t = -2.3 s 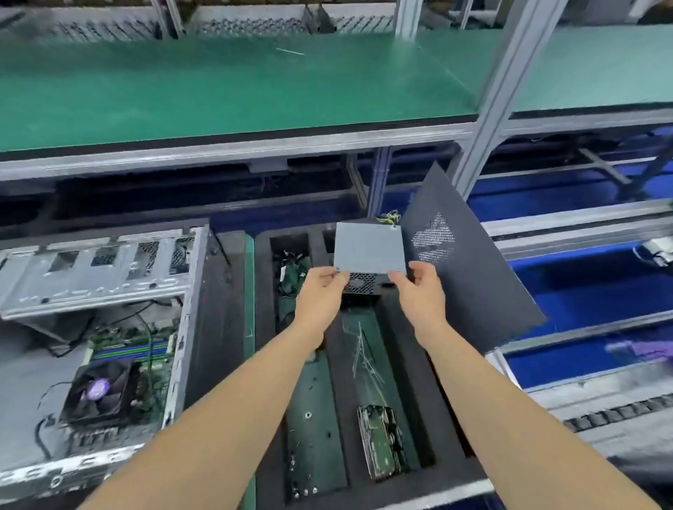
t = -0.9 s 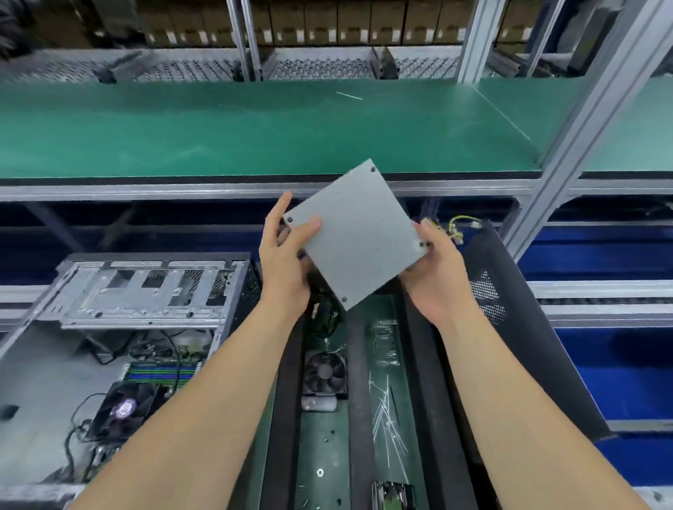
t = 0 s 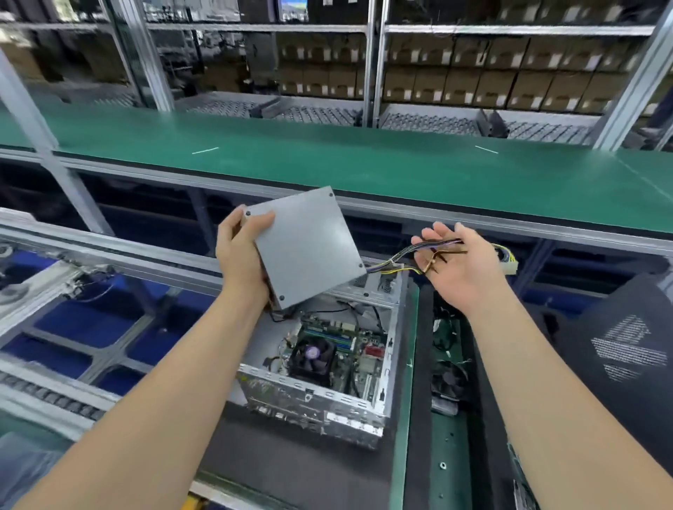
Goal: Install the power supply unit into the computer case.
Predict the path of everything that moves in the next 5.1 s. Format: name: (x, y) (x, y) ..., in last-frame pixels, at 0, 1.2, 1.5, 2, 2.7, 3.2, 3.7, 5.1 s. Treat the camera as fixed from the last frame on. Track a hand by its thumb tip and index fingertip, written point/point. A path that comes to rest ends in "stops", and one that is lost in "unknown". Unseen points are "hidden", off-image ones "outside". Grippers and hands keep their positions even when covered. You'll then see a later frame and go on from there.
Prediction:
gray metal power supply unit: (305, 246) (254, 281) (259, 288) (259, 314) (253, 322) (246, 324) (245, 325) (256, 323)
left hand: (273, 222)/(257, 220) (267, 286)/(235, 249) (272, 277)/(255, 249) (260, 289)/(257, 285) (248, 302)/(240, 307) (240, 312)/(230, 295) (238, 316)/(240, 304) (245, 309)/(236, 299)
right hand: (454, 229)/(434, 231) (252, 250)/(280, 274) (264, 271)/(265, 285) (263, 305)/(263, 308) (253, 314)/(260, 318) (233, 311)/(261, 319) (239, 312)/(263, 307) (265, 292)/(265, 304)

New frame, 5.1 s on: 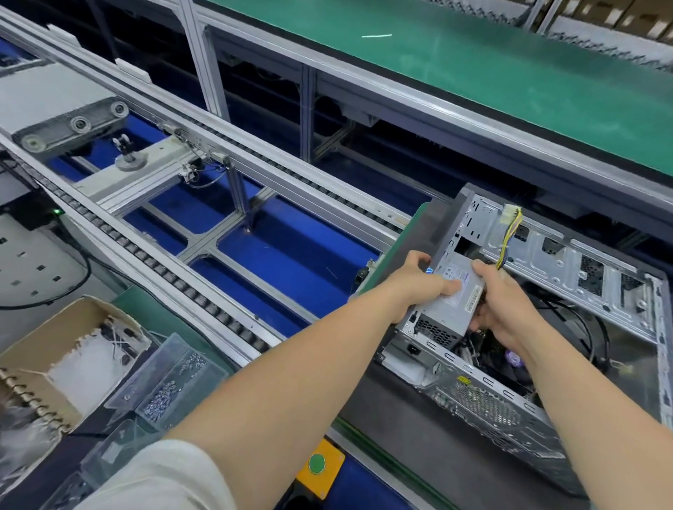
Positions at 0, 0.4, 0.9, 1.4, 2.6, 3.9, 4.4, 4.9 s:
gray metal power supply unit: (452, 300) (455, 297) (448, 309) (444, 315) stops
left hand: (459, 286)/(428, 261) (474, 286)/(421, 260) (470, 303)/(421, 274) (478, 286)/(426, 265) (463, 324)/(450, 292) (473, 319)/(436, 276) (456, 326)/(438, 280) (474, 309)/(432, 275)
right hand: (471, 264)/(457, 276) (484, 270)/(469, 278) (468, 271)/(444, 282) (460, 276)/(441, 279) (465, 295)/(448, 293) (454, 310)/(452, 290) (456, 302)/(449, 287) (458, 293)/(460, 296)

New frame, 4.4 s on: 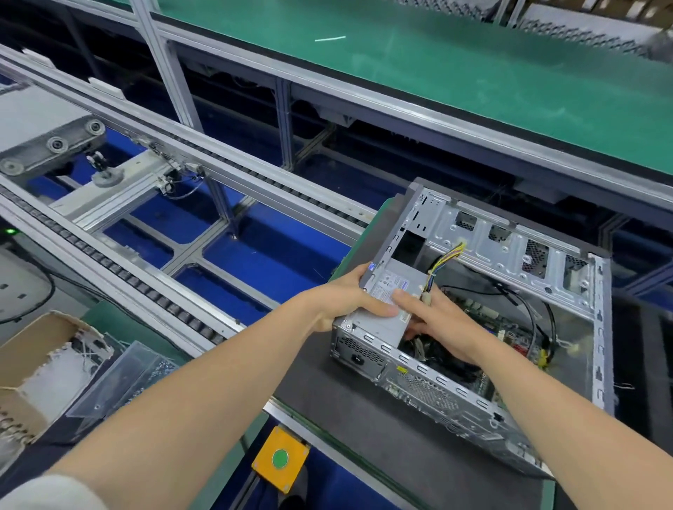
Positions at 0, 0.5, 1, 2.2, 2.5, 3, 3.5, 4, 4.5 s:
left hand: (395, 316)/(384, 273) (408, 298)/(380, 269) (429, 300)/(418, 259) (411, 286)/(390, 296) (410, 286)/(394, 291) (419, 270)/(373, 273) (398, 296)/(388, 295) (414, 283)/(391, 284) (412, 278)/(379, 272)
right hand: (394, 293)/(395, 279) (401, 284)/(406, 287) (442, 277)/(441, 279) (389, 287)/(391, 278) (388, 290)/(396, 281) (398, 286)/(405, 290) (396, 273)/(395, 288) (405, 279)/(402, 283) (417, 284)/(415, 279)

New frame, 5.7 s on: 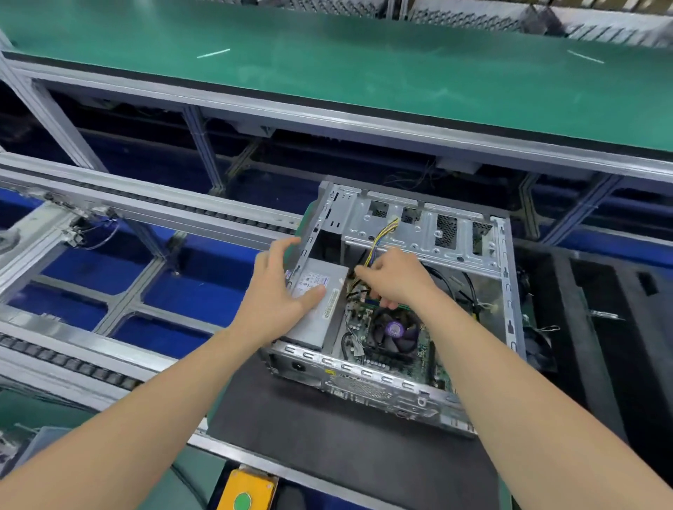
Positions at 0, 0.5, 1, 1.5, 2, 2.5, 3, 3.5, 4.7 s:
gray metal power supply unit: (316, 305) (368, 306) (385, 300) (389, 293) (342, 292) (282, 297) (250, 310) (248, 313) (241, 326)
left hand: (326, 289)/(305, 243) (340, 320)/(330, 275) (335, 321)/(335, 279) (349, 300)/(345, 274) (355, 295)/(338, 236) (327, 304)/(304, 257) (333, 294)/(302, 256) (323, 297)/(305, 258) (301, 251)/(303, 254)
right hand: (357, 264)/(375, 291) (358, 280)/(363, 280) (352, 307)/(352, 291) (349, 281)/(358, 291) (358, 268)/(356, 277) (336, 260)/(343, 282) (315, 277)/(325, 277) (329, 251)/(345, 256) (307, 284)/(304, 281)

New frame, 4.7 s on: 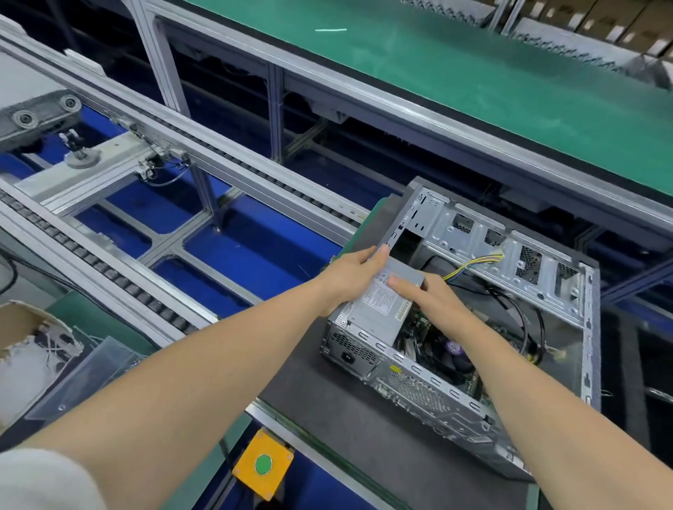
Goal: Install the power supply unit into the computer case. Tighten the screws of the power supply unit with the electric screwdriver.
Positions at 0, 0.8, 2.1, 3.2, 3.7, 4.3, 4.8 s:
left hand: (393, 244)/(384, 248) (384, 338)/(383, 290) (366, 260)/(365, 263) (416, 295)/(399, 283) (459, 305)/(464, 300) (442, 307)/(450, 315) (436, 311)/(436, 315)
right hand: (387, 278)/(380, 274) (383, 318)/(397, 287) (385, 273)/(377, 290) (461, 312)/(453, 324) (477, 292)/(474, 303) (476, 309)/(469, 313) (471, 303)/(475, 301)

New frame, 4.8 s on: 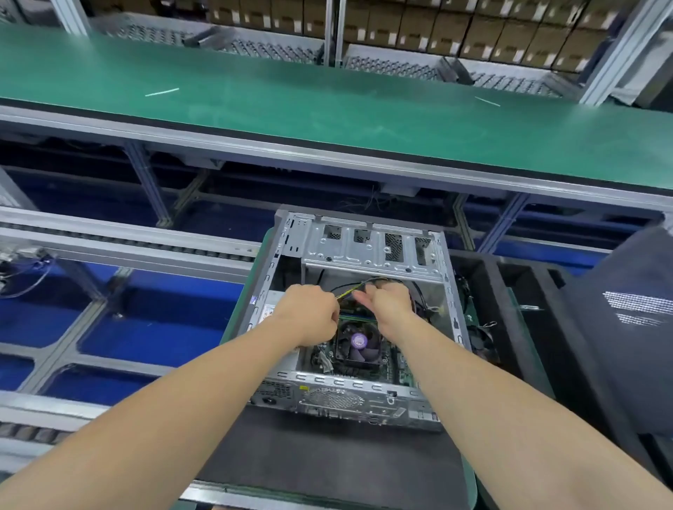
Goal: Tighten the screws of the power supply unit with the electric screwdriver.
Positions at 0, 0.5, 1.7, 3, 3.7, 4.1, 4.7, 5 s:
left hand: (329, 316)/(333, 319) (437, 287)/(435, 283) (473, 374)/(484, 370) (420, 303)/(414, 297) outside outside outside outside
right hand: (362, 296)/(364, 293) (440, 278)/(435, 281) (484, 396)/(472, 385) (419, 299)/(420, 293) outside outside outside outside

